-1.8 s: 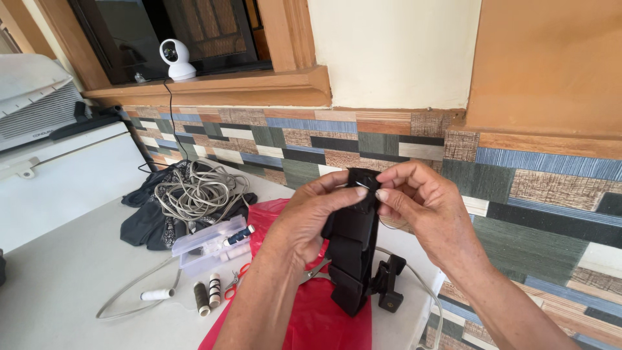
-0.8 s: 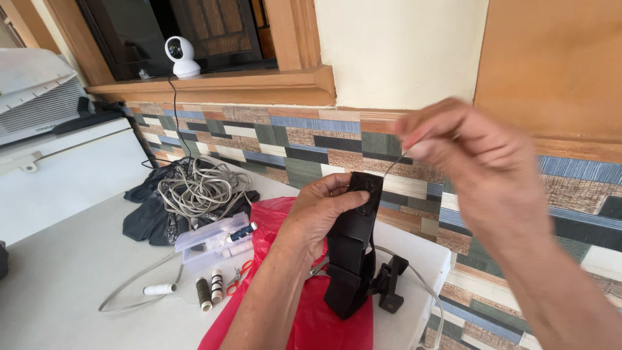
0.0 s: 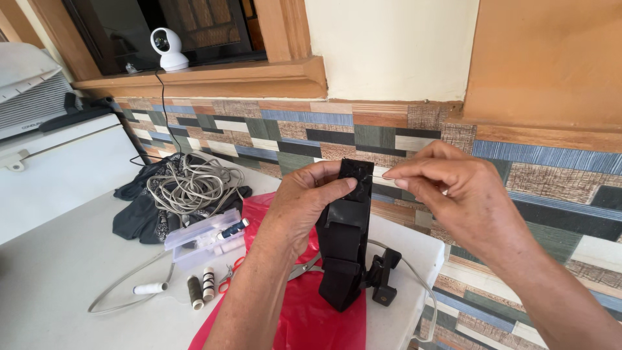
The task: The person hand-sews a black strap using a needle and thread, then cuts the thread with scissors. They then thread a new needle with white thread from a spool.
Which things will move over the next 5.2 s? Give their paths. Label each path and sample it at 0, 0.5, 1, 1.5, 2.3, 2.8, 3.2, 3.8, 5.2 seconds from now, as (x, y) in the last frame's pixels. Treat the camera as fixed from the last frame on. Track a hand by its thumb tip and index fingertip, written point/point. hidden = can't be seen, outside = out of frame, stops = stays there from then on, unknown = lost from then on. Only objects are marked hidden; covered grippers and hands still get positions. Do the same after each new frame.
black head strap with phone mount: (346, 231) (348, 232) (349, 235) (350, 234) (360, 237) (354, 235) (360, 234) (359, 236) (355, 236)
sewing needle with dark thread: (379, 177) (376, 181) (369, 183) (371, 185) (378, 188) (380, 186) (379, 176) (361, 167) (426, 107)
left hand: (353, 184)/(356, 170) (357, 185)/(358, 171) (357, 187)/(359, 175) (350, 185)/(357, 175) (357, 190)/(365, 181) (352, 184)/(355, 175) (361, 184)/(363, 175) (365, 186)/(364, 176) (364, 198)/(367, 171)
right hand: (404, 188)/(388, 180) (395, 187)/(386, 181) (385, 188)/(379, 184) (388, 187)/(378, 188) (389, 189)/(381, 189) (395, 188)/(392, 180) (385, 181)/(383, 168) (367, 180)/(368, 182) (435, 125)/(411, 116)

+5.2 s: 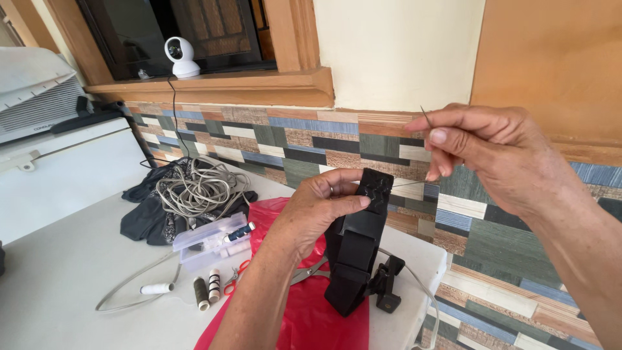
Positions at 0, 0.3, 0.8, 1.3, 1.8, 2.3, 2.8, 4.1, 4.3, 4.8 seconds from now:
sewing needle with dark thread: (427, 119) (385, 184) (391, 176) (384, 190) (381, 193) (381, 193) (385, 193) (382, 193) (377, 193) (389, 195)
left hand: (367, 204)/(370, 178) (368, 201)/(370, 181) (365, 197)/(365, 183) (365, 191)/(366, 182) (368, 192)/(368, 183) (364, 193)/(365, 184) (365, 196)/(367, 185) (372, 198)/(373, 188) (365, 196)/(366, 188) (361, 188)/(362, 179)
right hand: (435, 136)/(413, 127) (407, 195)/(392, 192) (412, 191)/(397, 183) (403, 199)/(389, 189) (390, 201)/(386, 192) (391, 194)/(384, 194) (394, 191)/(387, 194) (392, 197)/(387, 196) (390, 200)/(385, 196) (399, 200)/(395, 201)

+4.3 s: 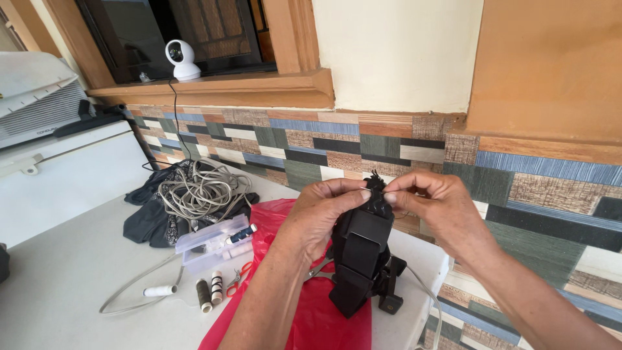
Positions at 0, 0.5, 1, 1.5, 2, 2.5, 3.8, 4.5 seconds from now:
black head strap with phone mount: (362, 245) (363, 240) (361, 243) (363, 249) (372, 245) (362, 252) (373, 238) (401, 249)
sewing needle with dark thread: (379, 192) (392, 194) (376, 186) (355, 186) (389, 88) (386, 189) (467, 178) (429, 224)
left hand: (366, 195)/(368, 187) (363, 187)/(364, 178) (366, 191)/(366, 186) (372, 196)/(372, 193) (382, 200)/(386, 194) (380, 199)/(375, 197) (368, 226)/(369, 218) (397, 235)/(394, 228)
right hand: (392, 199)/(387, 195) (401, 199)/(398, 200) (390, 191)/(385, 191) (359, 182)/(364, 184) (400, 100)/(390, 109) (381, 219)/(387, 222) (459, 188)/(444, 173) (444, 254)/(431, 237)

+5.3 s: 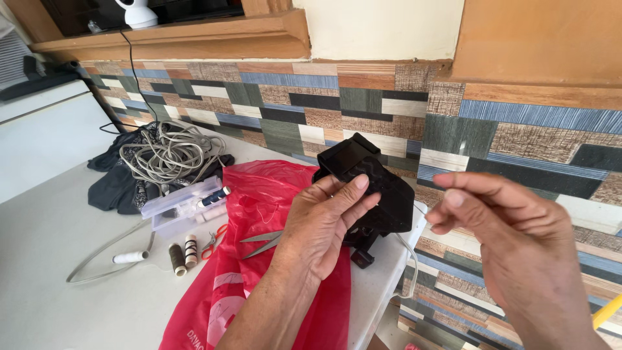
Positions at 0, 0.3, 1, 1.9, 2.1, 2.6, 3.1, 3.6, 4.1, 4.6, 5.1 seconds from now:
black head strap with phone mount: (374, 192) (368, 186) (372, 185) (365, 191) (376, 196) (380, 209) (371, 199) (374, 209) (373, 207) (365, 203) (363, 201)
sewing needle with dark thread: (442, 190) (401, 193) (389, 196) (494, 1) (483, 21) (450, 54) (434, 128) (383, 163) (424, 146) (477, 123) (390, 170)
left hand: (360, 178)/(360, 182) (362, 179)/(363, 181) (371, 189)/(370, 185) (358, 183)/(366, 159) (353, 174)/(360, 166) (345, 174)/(356, 168) (334, 165)/(341, 156) (359, 175)/(368, 162) (344, 163)/(352, 169) (341, 166)/(339, 161) (339, 165)/(335, 153)
right hand: (459, 200)/(447, 180) (413, 221)/(400, 210) (402, 221)/(388, 217) (481, 50)/(463, 67) (475, 66)/(457, 76) (454, 78)/(433, 82) (440, 162)/(418, 159) (383, 173)/(376, 153) (377, 166)/(369, 163) (474, 143)/(457, 133) (418, 184)/(405, 178)

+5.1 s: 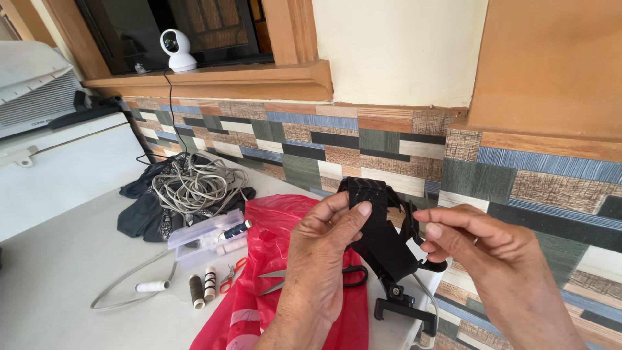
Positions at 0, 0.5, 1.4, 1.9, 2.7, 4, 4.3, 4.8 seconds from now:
black head strap with phone mount: (385, 243) (383, 245) (396, 253) (395, 255) (393, 257) (385, 255) (384, 257) (370, 249)
sewing needle with dark thread: (410, 214) (398, 208) (397, 218) (394, 216) (369, 209) (380, 211) (375, 206) (365, 197)
left hand: (364, 207)/(359, 195) (368, 210)/(369, 198) (377, 217)/(380, 211) (373, 214)/(374, 217) (373, 218)/(373, 224) (371, 218)/(370, 222) (371, 220)/(365, 208) (354, 202)/(357, 200)
right hand: (438, 230)/(425, 222) (435, 235)/(417, 225) (420, 231)/(402, 224) (415, 229)/(399, 218) (383, 214)/(371, 201) (419, 224)/(394, 208) (410, 226)/(400, 221) (361, 204)/(370, 193)

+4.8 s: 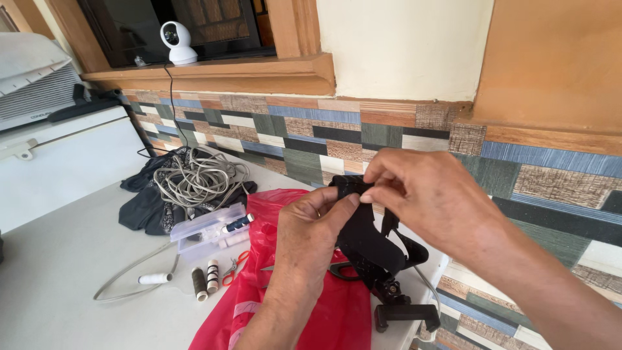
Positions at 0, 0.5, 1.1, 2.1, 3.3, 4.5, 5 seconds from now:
black head strap with phone mount: (372, 243) (371, 243) (370, 242) (369, 242) (366, 250) stops
sewing needle with dark thread: (367, 191) (357, 181) (353, 178) (423, 172) (376, 206) hidden hidden
right hand: (363, 198)/(372, 187) (366, 186)/(363, 182) (381, 208)/(368, 203) (433, 177)/(423, 171) (380, 213)/(379, 208) (370, 204)/(379, 202) (351, 192)/(362, 177)

